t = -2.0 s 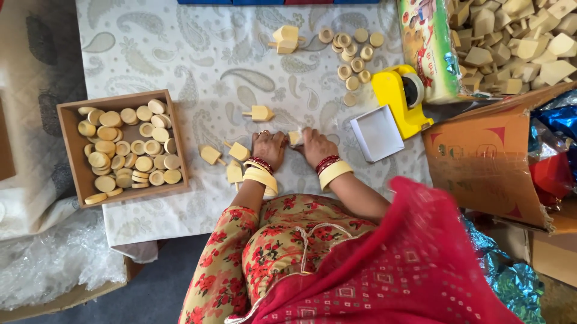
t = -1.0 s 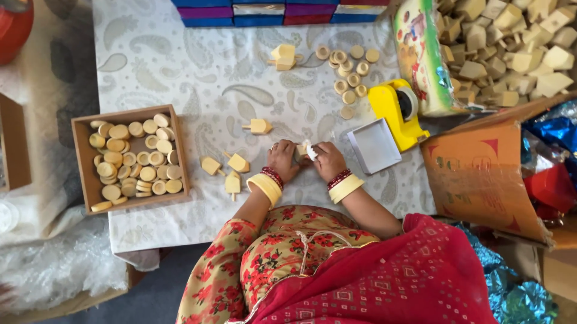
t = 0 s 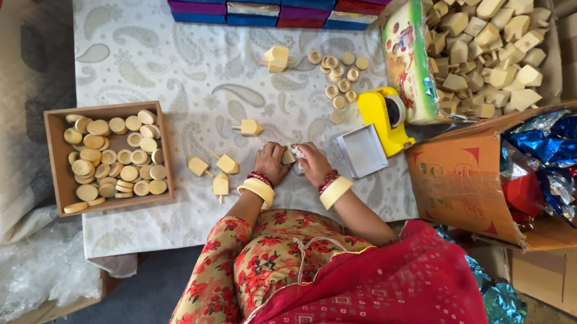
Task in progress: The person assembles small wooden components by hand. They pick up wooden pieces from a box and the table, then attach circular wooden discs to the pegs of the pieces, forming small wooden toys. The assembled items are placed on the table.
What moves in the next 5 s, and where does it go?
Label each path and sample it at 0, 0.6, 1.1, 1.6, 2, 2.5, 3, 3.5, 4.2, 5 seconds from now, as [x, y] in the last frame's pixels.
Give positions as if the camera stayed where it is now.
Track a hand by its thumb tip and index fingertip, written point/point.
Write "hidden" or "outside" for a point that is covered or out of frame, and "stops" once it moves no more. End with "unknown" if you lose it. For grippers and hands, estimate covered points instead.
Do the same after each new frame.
small white cloth: [297, 155] [301, 160] [299, 151] [291, 152] [294, 159] [321, 145] [316, 148] stops
wooden spinning top: [288, 157] [291, 159] [286, 156] [286, 159] [287, 161] [288, 150] [239, 66] [243, 70] [250, 64] [258, 56]
wooden spinning top: [277, 56] [277, 56] [277, 56] [277, 56] [277, 56] [277, 56] [277, 56] [277, 56] [254, 59] [229, 63]
left hand: [289, 165]/[284, 146] [293, 169]/[287, 153] [285, 165]/[288, 146] [289, 163]/[284, 147] [287, 166]/[293, 150] [290, 156]/[285, 138] [239, 65]/[227, 56] [239, 61]/[238, 58] [284, 67]/[294, 41] [224, 69]/[235, 53]
right hand: [302, 155]/[298, 142] [299, 160]/[299, 160] [299, 155]/[302, 155] [299, 162]/[294, 146] [294, 160]/[294, 154] [320, 151]/[323, 143] [318, 156]/[319, 147] stops

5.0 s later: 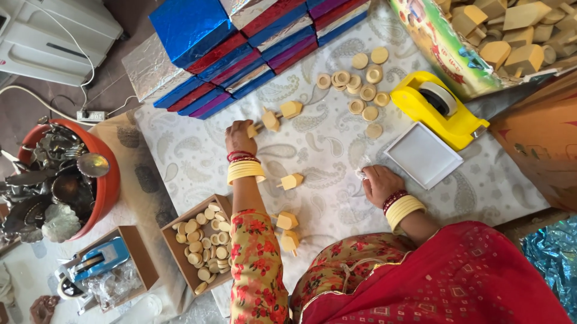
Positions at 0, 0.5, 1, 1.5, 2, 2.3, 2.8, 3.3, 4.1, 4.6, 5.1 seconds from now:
small white cloth: [361, 174] [358, 173] [362, 166] [329, 160] [349, 173] [333, 180] [355, 173] [321, 177] [325, 180] [319, 186] [340, 172]
wooden spinning top: [291, 182] [291, 182] [301, 175] [331, 186] [338, 174] [337, 177] [334, 181] hidden hidden hidden [331, 181]
left hand: [249, 139]/[251, 122] [255, 140]/[249, 116] [306, 182]/[306, 168] [335, 198]/[318, 182] [330, 181]/[327, 174] [333, 184]/[328, 176] [328, 191]/[327, 183] [328, 191]/[327, 184] [328, 185]/[326, 181] [326, 190]/[323, 184] [324, 187]/[323, 183]
right hand: [366, 180]/[364, 171] [364, 179]/[362, 170] [365, 174]/[364, 165] [325, 168]/[324, 154] [352, 176]/[343, 164] [338, 173]/[326, 168] [360, 173]/[347, 164] [341, 180]/[319, 178] [343, 176]/[317, 172] [336, 191]/[313, 189] [356, 173]/[331, 168]

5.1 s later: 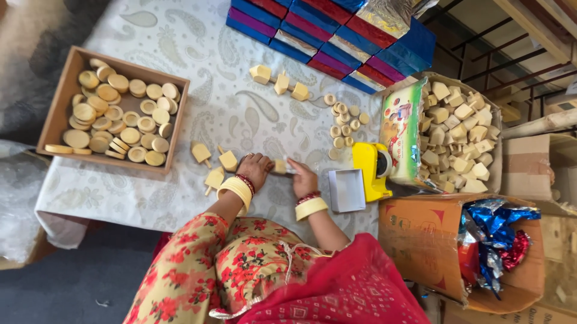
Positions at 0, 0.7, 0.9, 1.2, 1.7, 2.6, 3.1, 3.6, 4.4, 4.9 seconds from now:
small white cloth: [289, 167] [311, 150] [320, 165] [325, 168] [318, 174] [286, 172] [287, 167] [289, 166] [288, 164] [290, 169]
wooden spinning top: [279, 167] [308, 162] [303, 156] [305, 158] [303, 165] [287, 149] [228, 69] [228, 67] [225, 54] [225, 54]
wooden spinning top: [228, 160] [228, 160] [228, 160] [228, 160] [228, 160] [228, 160] [228, 160] [228, 160] [228, 160] [262, 164]
left hand: [268, 166]/[268, 164] [292, 158]/[284, 151] [295, 156]/[297, 161] [303, 165]/[299, 155] [298, 170]/[298, 157] [274, 156]/[284, 152] [232, 76]/[228, 56] [220, 72]/[234, 60] [247, 133]/[232, 108] [263, 171]/[259, 152]
right hand: [297, 176]/[288, 158] [318, 161]/[315, 153] [313, 165]/[313, 159] [315, 166]/[317, 164] [317, 171]/[318, 166] [293, 164]/[293, 172] stops

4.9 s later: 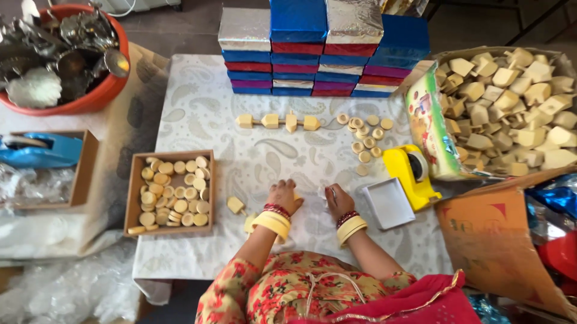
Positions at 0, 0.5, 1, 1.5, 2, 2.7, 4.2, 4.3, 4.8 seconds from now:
small white cloth: [325, 193] [346, 183] [312, 176] hidden hidden [303, 195] hidden hidden hidden
wooden spinning top: [296, 196] [311, 189] [307, 192] [306, 194] [305, 197] hidden [310, 209] [311, 211] [314, 204]
left hand: [300, 202]/[292, 186] [304, 203]/[294, 187] [298, 198]/[295, 198] [296, 207]/[294, 203] [298, 205]/[296, 204] [296, 206]/[298, 203] [316, 217]/[313, 204] [313, 217]/[313, 204] [311, 203]/[316, 197]
right hand: [326, 189]/[328, 192] [341, 185]/[347, 181] [322, 194]/[310, 178] [298, 205]/[294, 192] [308, 187]/[308, 184] [309, 208]/[301, 192] [320, 208]/[320, 204] [322, 205]/[321, 205] [321, 209]/[317, 210]

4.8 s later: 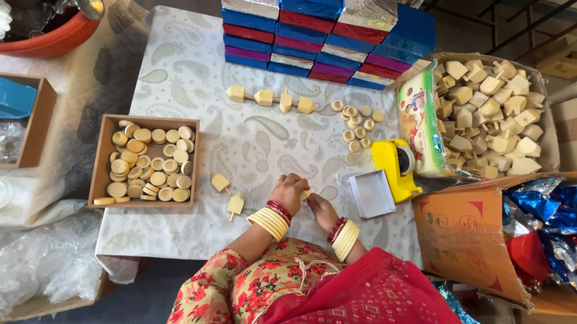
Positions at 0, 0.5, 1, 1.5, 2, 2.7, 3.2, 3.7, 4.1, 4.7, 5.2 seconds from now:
small white cloth: hidden hidden hidden hidden [313, 174] hidden hidden hidden [311, 176] [311, 174] [337, 187]
wooden spinning top: [305, 193] [299, 197] [298, 193] [302, 181] [233, 107] [242, 94] stops
left hand: [302, 192]/[307, 187] [297, 204]/[302, 202] [292, 185]/[299, 188] [305, 192]/[301, 176] [237, 109]/[222, 105] [250, 101]/[227, 88] [306, 128]/[305, 102] [302, 122]/[308, 109] [303, 154]/[299, 132] [236, 199]/[225, 184] [311, 211]/[316, 185]
right hand: [309, 199]/[305, 199] [310, 200]/[309, 199] [313, 194]/[312, 191] [311, 186]/[310, 182] [315, 177]/[313, 172] [315, 176]/[314, 173] [315, 176]/[314, 173] [313, 177]/[313, 173] [313, 178]/[312, 174] [312, 175]/[311, 169] [340, 178]/[336, 176]

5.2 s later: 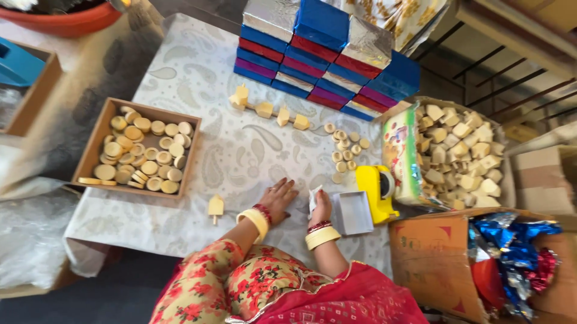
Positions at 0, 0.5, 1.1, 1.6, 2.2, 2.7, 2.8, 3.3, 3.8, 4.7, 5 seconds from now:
small white cloth: [314, 197] [281, 188] [282, 183] [293, 182] [293, 181] [280, 196] [299, 186] [302, 196] [292, 230] [291, 198] [290, 186]
wooden spinning top: hidden hidden hidden [284, 172] [290, 173] [289, 180] [290, 180] [293, 188] [294, 201] [291, 188] hidden
left hand: [288, 216]/[297, 191] [283, 205]/[278, 181] [285, 200]/[279, 175] [283, 197]/[278, 180] [285, 193]/[278, 171] [275, 191]/[278, 180] [278, 194]/[279, 180] [286, 199]/[288, 182] [288, 206]/[295, 192] [292, 203]/[292, 182] [290, 197]/[287, 177]
right hand: [319, 189]/[314, 187] [287, 202]/[284, 181] [289, 191]/[284, 177] [299, 189]/[296, 177] [297, 186]/[298, 176] [288, 200]/[282, 194] [303, 192]/[297, 181] [304, 200]/[301, 189] [290, 219]/[291, 220] [318, 277]/[317, 277] [299, 201]/[297, 184]

